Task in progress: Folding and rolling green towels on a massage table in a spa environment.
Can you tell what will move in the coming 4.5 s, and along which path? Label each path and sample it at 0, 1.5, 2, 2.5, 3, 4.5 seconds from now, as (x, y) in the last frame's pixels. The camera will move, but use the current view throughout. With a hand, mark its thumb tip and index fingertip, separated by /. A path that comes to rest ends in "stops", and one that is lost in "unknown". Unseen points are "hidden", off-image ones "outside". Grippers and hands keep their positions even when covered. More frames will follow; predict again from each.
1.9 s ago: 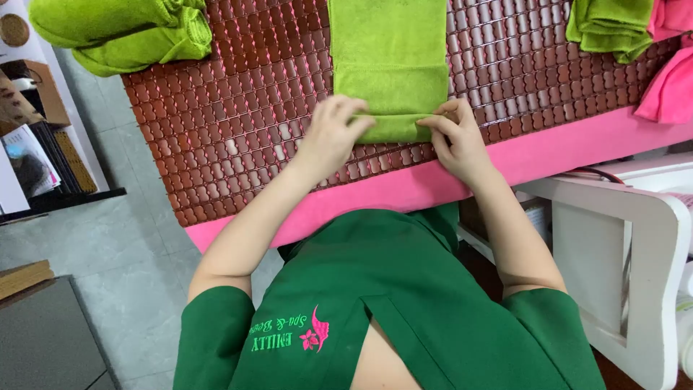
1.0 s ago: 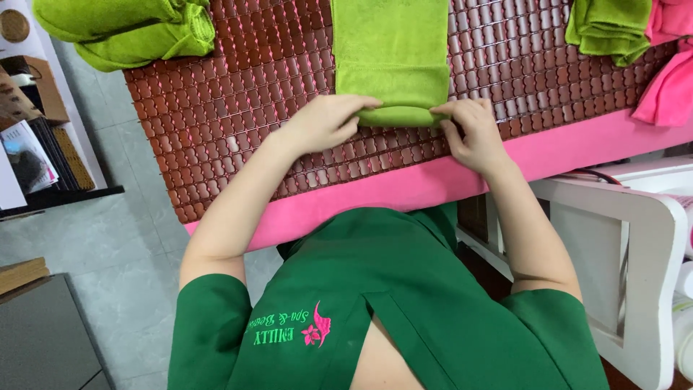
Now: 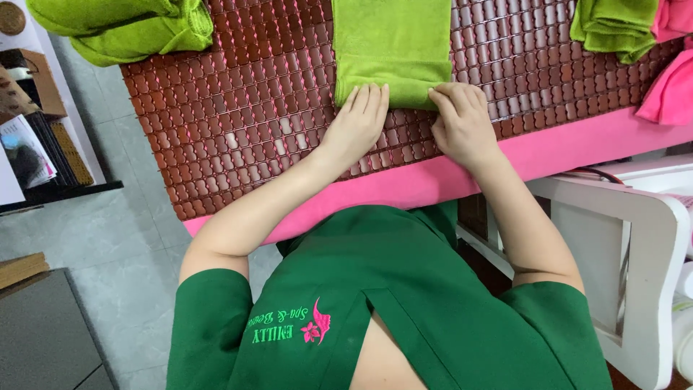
green towel: (393, 67) (394, 46) (394, 44) (399, 61) (399, 70) (404, 51)
left hand: (377, 112)/(386, 86) (373, 43)/(368, 42) (370, 64)/(384, 39) (361, 91)/(384, 69) (365, 108)/(381, 87) (359, 68)/(383, 36)
right hand: (445, 116)/(432, 93) (450, 48)/(443, 48) (445, 71)/(434, 41) (442, 97)/(440, 87) (438, 114)/(441, 93) (428, 83)/(437, 51)

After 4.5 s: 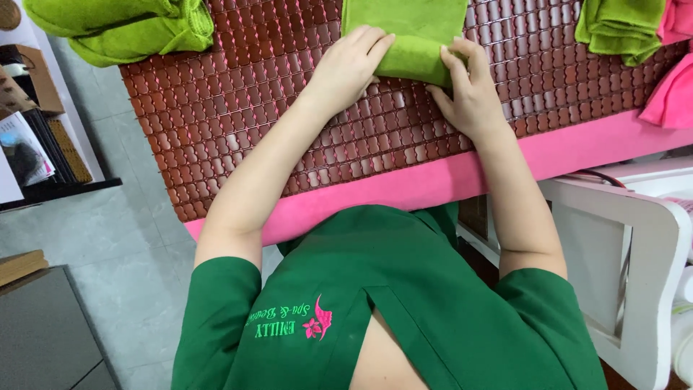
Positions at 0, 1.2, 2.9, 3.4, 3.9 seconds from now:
green towel: (409, 50) (401, 72) (399, 25) (402, 5) outside
left hand: (363, 67)/(388, 35) (384, 76)/(385, 64) (400, 101)/(396, 32) (396, 78)/outside (376, 9)/outside
right hand: (433, 83)/(443, 51) (446, 62)/(444, 77) unknown

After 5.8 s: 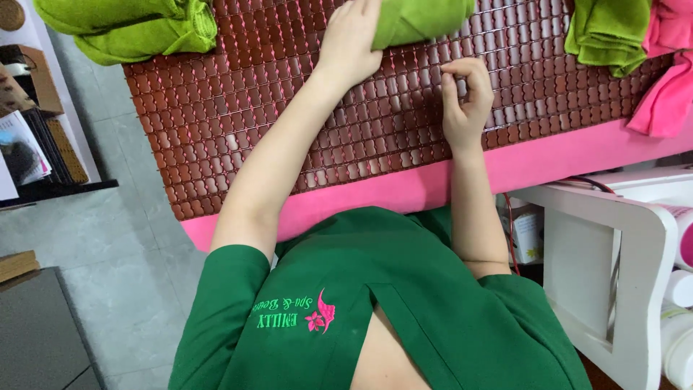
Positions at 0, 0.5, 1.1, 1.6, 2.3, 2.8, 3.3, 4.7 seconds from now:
green towel: (417, 18) (367, 79) (416, 67) (403, 59) (404, 61) (408, 57) (404, 55) (382, 63)
left hand: (371, 47)/outside (402, 90)/(390, 49) (407, 78)/(402, 49) (397, 64)/(403, 62) (389, 71)/(397, 74) (402, 87)/(402, 83) (390, 89)/(390, 95) (360, 77)/(362, 82)
right hand: (450, 70)/(443, 71) (410, 84)/(431, 56) (432, 82)/(434, 91) (431, 80)/(406, 90) (412, 89)/(400, 90) (423, 71)/(427, 76) (412, 70)/(426, 79) (401, 80)/(404, 73)

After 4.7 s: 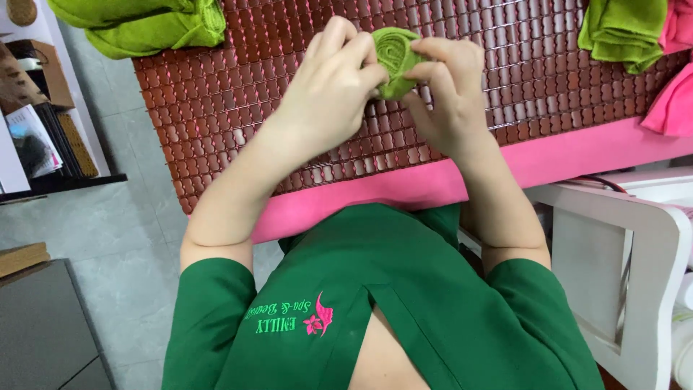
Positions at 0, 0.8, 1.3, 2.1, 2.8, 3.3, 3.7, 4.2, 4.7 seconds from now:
green towel: (392, 63) (399, 51) (404, 52) hidden hidden outside stops
green towel: (623, 30) (623, 30) (623, 30) (623, 30) (623, 30) (623, 30) (623, 30) (624, 6) (526, 37)
left hand: (369, 76)/(371, 81) (405, 73)/(375, 67) (400, 109)/(385, 16) unknown
right hand: (410, 79)/(414, 72) (419, 72)/(421, 65) (439, 68)/(440, 56) (405, 89)/(425, 47) (411, 90)/(410, 82) (412, 87)/(411, 83) (523, 36)/(525, 22) (532, 70)/(524, 62) (408, 130)/(404, 127)

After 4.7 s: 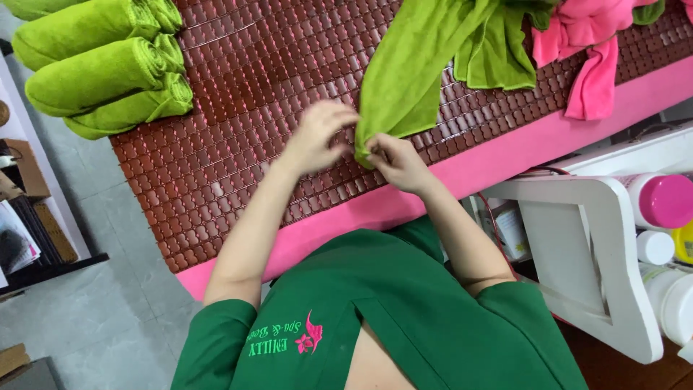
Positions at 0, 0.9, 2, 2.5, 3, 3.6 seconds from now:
green towel: (412, 67) (414, 80) (385, 155) (358, 115) (335, 80) (341, 120)
left hand: (355, 146)/(361, 117) (378, 124)/(383, 106) (283, 132)/(290, 128) unknown
right hand: (368, 156)/(364, 153) (388, 161)/(398, 167) (528, 167)/(540, 96) unknown

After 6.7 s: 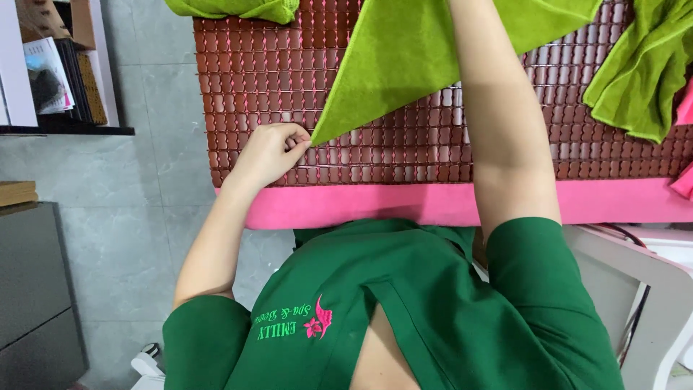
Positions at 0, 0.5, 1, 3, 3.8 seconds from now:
green towel: (417, 46) (419, 51) (433, 50) (398, 53) (369, 58)
left hand: (305, 146)/(308, 143) (306, 148)/(310, 134) (333, 149)/(349, 131) (428, 109)/(458, 99) (361, 71)/(355, 41)

